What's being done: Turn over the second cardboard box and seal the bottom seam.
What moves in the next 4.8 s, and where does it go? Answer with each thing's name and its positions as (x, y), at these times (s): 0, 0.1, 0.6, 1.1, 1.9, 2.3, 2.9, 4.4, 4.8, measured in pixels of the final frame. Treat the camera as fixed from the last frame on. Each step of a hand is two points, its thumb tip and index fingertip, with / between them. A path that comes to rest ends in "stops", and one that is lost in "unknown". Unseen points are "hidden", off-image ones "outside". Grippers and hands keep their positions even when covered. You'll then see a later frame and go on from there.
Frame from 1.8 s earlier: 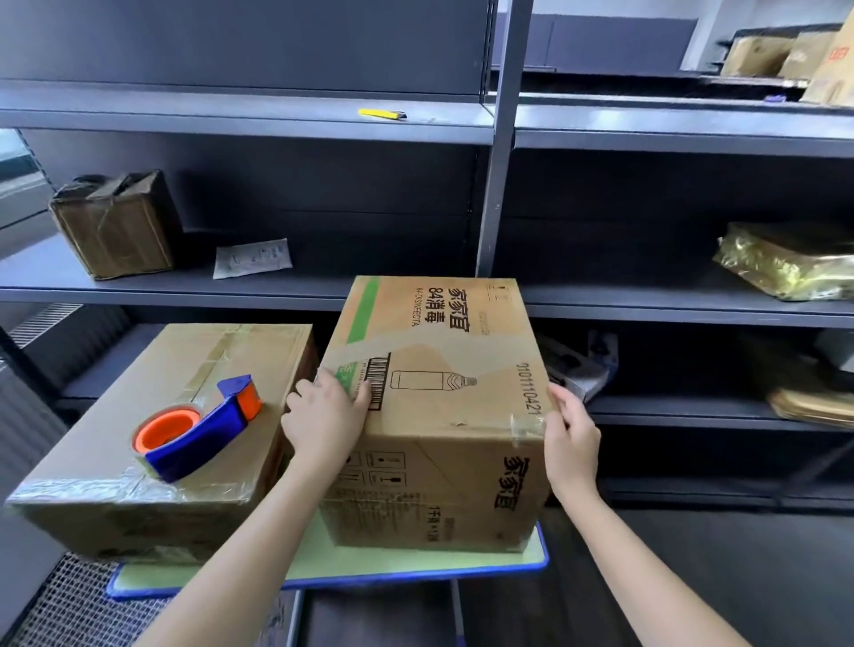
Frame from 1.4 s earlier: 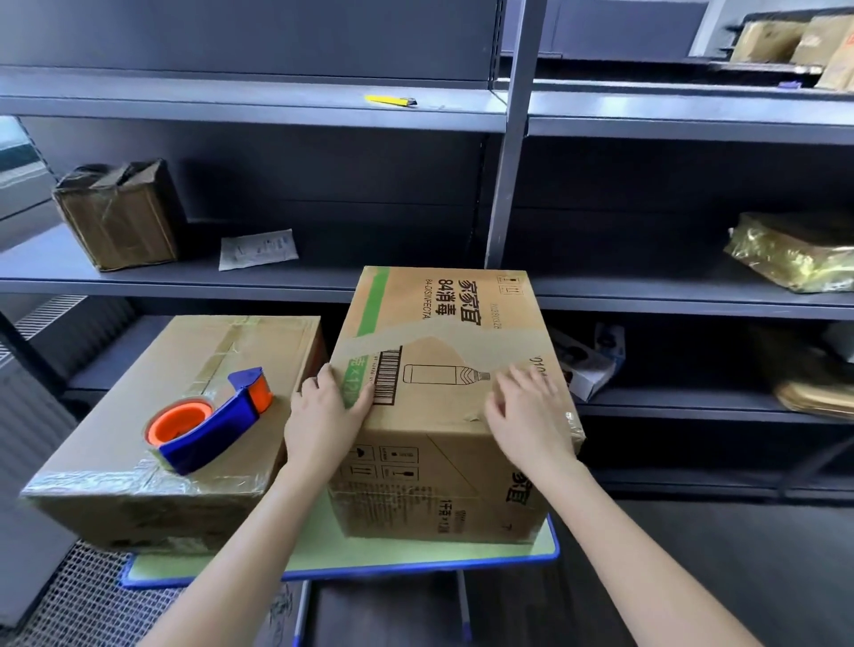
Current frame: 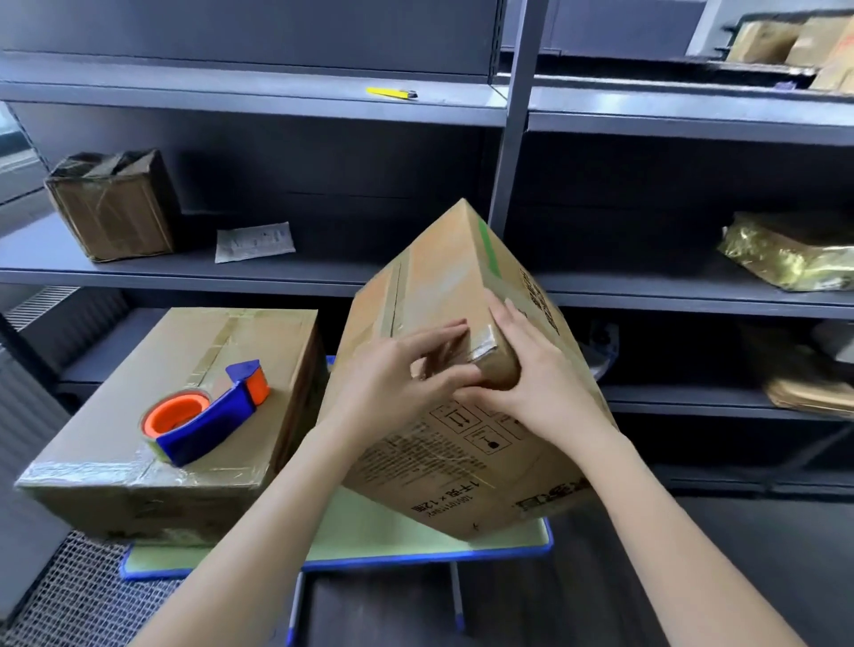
printed cardboard box with green stripe: (460, 374) (473, 376) (501, 383) (489, 385) (477, 382) (467, 390) (464, 399) (481, 423) (454, 397)
left hand: (480, 369)/(470, 318) (455, 358)/(455, 323) (460, 374)/(451, 338) (486, 406)/(471, 344) (438, 367)/(442, 334) (410, 385)/(427, 347) (423, 368)/(432, 342) (440, 364)/(433, 332) (415, 345)/(412, 316)
right hand: (448, 387)/(488, 281) (476, 356)/(510, 287) (576, 335)/(578, 309) (589, 362)/(589, 342) (434, 385)/(461, 350) (407, 423)/(438, 358) (409, 449)/(437, 359) (464, 376)/(474, 338) (436, 352)/(448, 320)

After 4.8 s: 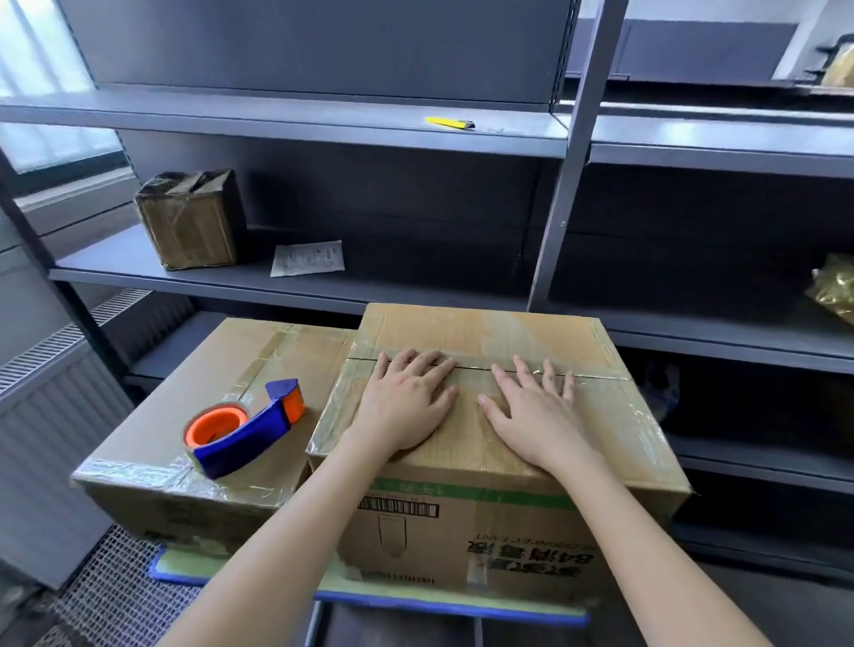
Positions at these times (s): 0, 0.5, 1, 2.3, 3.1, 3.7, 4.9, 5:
printed cardboard box with green stripe: (494, 447) (469, 442) (438, 443) (455, 433) (455, 433) (455, 433) (459, 421) (462, 424)
blue and orange tape dispenser: (244, 431) (244, 431) (251, 420) (451, 341) (413, 327) (482, 345) stops
left hand: (456, 382)/(455, 351) (358, 359)/(366, 340) (257, 420)/(242, 432) (393, 303)/(405, 313) (357, 322)/(367, 325) (304, 333)/(312, 346) (337, 346)/(346, 322) (381, 363)/(380, 332)
right hand: (477, 393)/(493, 357) (417, 385)/(434, 346) (327, 383)/(337, 353) (461, 359)/(442, 315) (424, 310)/(394, 255) (492, 321)/(453, 282) stops

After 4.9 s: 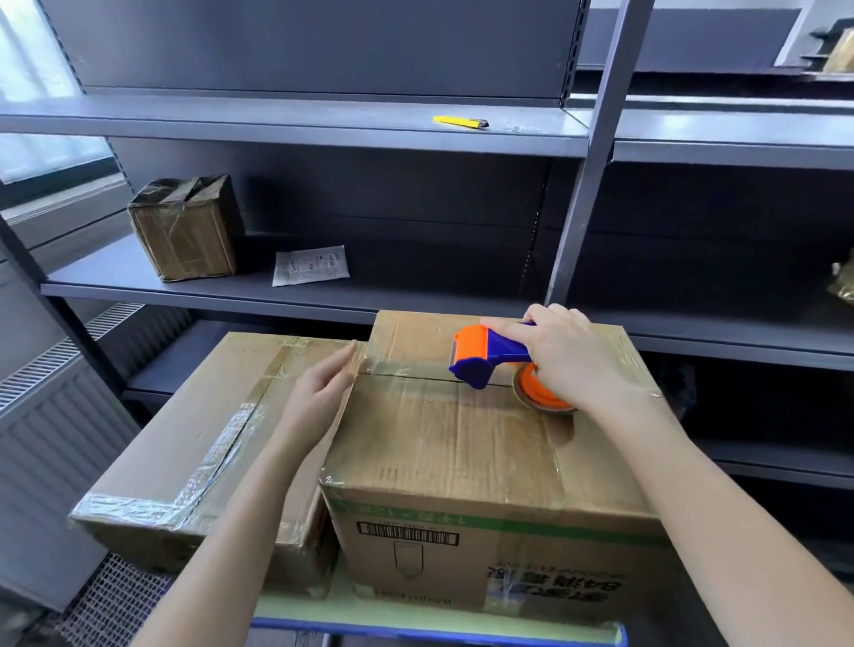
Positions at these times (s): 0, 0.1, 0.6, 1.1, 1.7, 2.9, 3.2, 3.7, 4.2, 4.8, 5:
printed cardboard box with green stripe: (500, 464) (503, 465) (511, 468) (534, 483) (560, 490) (584, 487) (569, 477) (534, 474) (544, 475) stops
blue and orange tape dispenser: (511, 364) (510, 364) (501, 361) (515, 364) (524, 365) (606, 361) (598, 369) (558, 365) (657, 361) (644, 380) (651, 377)
left hand: (350, 367)/(359, 340) (400, 386)/(396, 350) (482, 410)/(436, 353) (484, 416)/(436, 353) (482, 415)/(435, 352) (487, 411)/(448, 353) (564, 414)/(512, 353) (524, 414)/(484, 348) (532, 415)/(490, 350) (605, 424)/(555, 358) (608, 428)/(557, 357)
right hand: (521, 339)/(483, 295) (520, 339)/(481, 295) (505, 329)/(469, 293) (514, 342)/(479, 297) (526, 341)/(482, 298) (611, 329)/(556, 300) (602, 336)/(553, 309) (563, 330)/(518, 303) (667, 327)/(598, 298) (649, 347)/(602, 309) (662, 350)/(613, 309)

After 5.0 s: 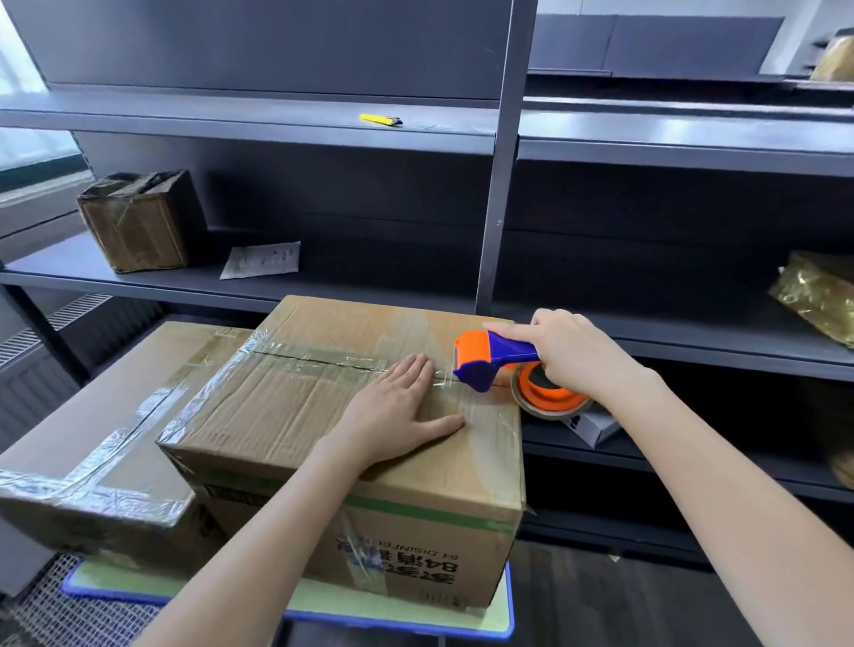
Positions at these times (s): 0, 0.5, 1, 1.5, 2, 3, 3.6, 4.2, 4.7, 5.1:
printed cardboard box with green stripe: (354, 446) (357, 438) (358, 432) (362, 430) (359, 430) (364, 432) (376, 418) (370, 419) (365, 425) (359, 421)
blue and orange tape dispenser: (518, 367) (614, 388) (625, 390) (631, 394) (631, 394) (645, 403) (620, 427) (605, 413) (609, 454) (599, 437)
left hand: (464, 414)/(435, 347) (487, 413)/(448, 347) (531, 425)/(511, 360) (530, 424)/(511, 361) (528, 425)/(511, 360) (530, 425)/(512, 364) (534, 433)/(523, 367) (535, 433)/(520, 367) (533, 434)/(521, 369) (536, 433)/(523, 404)
right hand: (531, 341)/(484, 300) (615, 367)/(564, 322) (625, 369)/(578, 317) (625, 380)/(583, 321) (629, 386)/(585, 323) (649, 400)/(597, 335) (622, 418)/(581, 361) (595, 393)/(551, 356) (587, 443)/(550, 418) (608, 423)/(565, 381)

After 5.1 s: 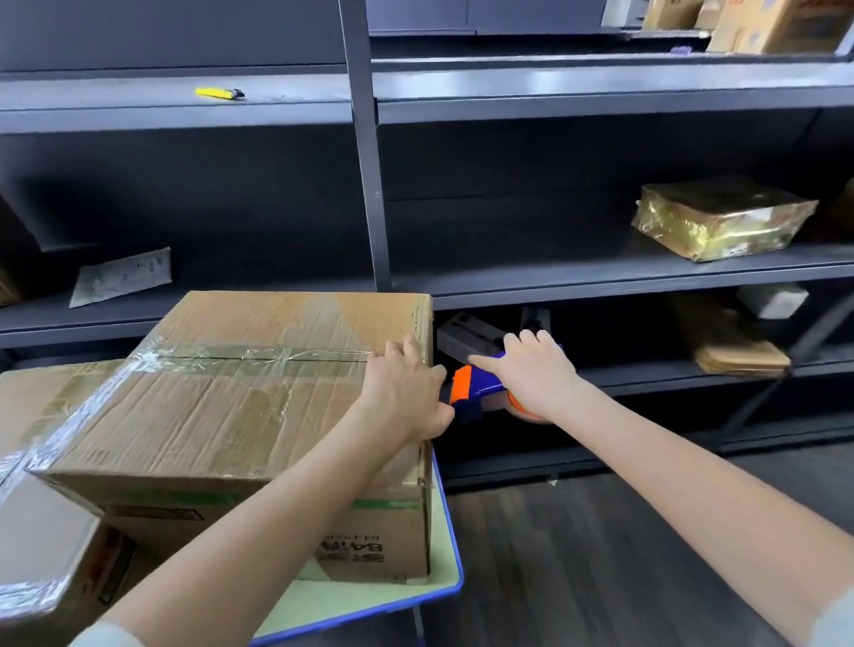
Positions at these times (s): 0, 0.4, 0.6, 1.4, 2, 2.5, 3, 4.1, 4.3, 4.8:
printed cardboard box with green stripe: (256, 432) (255, 437) (262, 439) (304, 438) (310, 440) (320, 440) (311, 445) (286, 437) stops
blue and orange tape dispenser: (494, 387) (492, 347) (439, 319) (262, 339) (262, 341) (262, 341) (262, 341) (262, 341) (262, 341) (217, 285)
left hand: (441, 397)/(427, 371) (447, 384)/(435, 358) (375, 372)/(383, 354) (181, 359)/(188, 342) (154, 376)/(160, 347) (138, 432)/(158, 415) (116, 462)/(182, 405) (203, 364)/(209, 354) (226, 333)/(215, 314) (225, 317)/(239, 315)
right hand: (507, 370)/(464, 340) (498, 350)/(499, 283) (445, 327)/(459, 254) (318, 368)/(291, 317) (182, 426)/(201, 380) (248, 433)/(269, 385) (159, 531)/(152, 453) (291, 379)/(276, 364) (315, 319)/(291, 276) (299, 294)/(268, 242)

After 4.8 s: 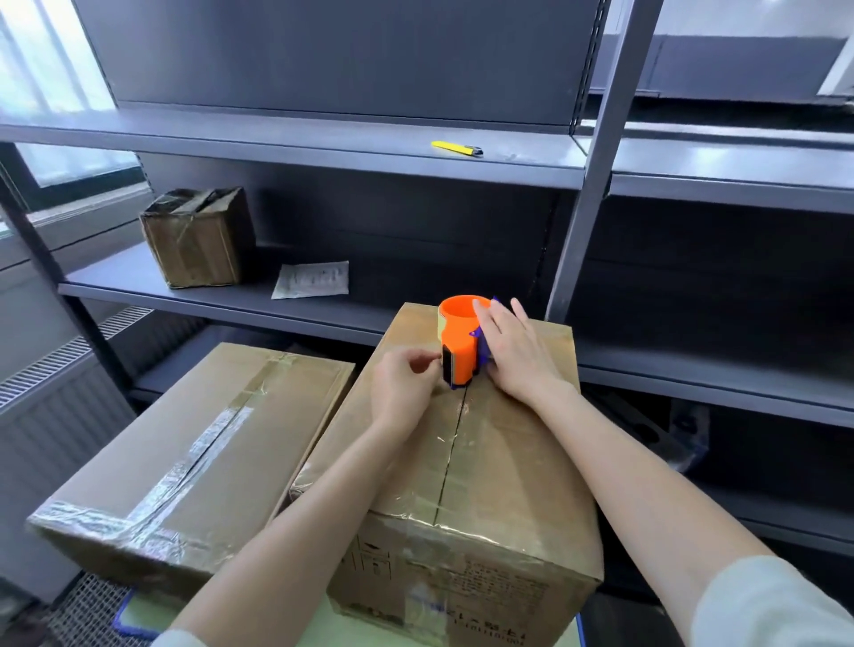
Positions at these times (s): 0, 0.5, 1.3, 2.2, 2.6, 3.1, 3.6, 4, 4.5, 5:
blue and orange tape dispenser: (466, 339) (475, 365) (441, 413) (464, 583) (452, 582) (450, 562) (454, 564) (469, 588) (700, 633) outside
left hand: (435, 357)/(446, 358) (436, 340)/(437, 347) (377, 380)/(369, 394) (294, 454)/(279, 471) (309, 477)/(300, 502) (279, 475)/(300, 452) (393, 528)/(382, 476) (426, 537)/(418, 489) (406, 527)/(395, 481) (519, 573)/(479, 469)
right hand: (494, 347)/(481, 292) (487, 384)/(486, 347) (471, 374)/(433, 319) (523, 461)/(463, 395) (520, 468)/(459, 401) (525, 468)/(459, 401) (521, 470)/(458, 406) (515, 460)/(454, 405) (658, 495)/(575, 426) (699, 503)/(627, 436)

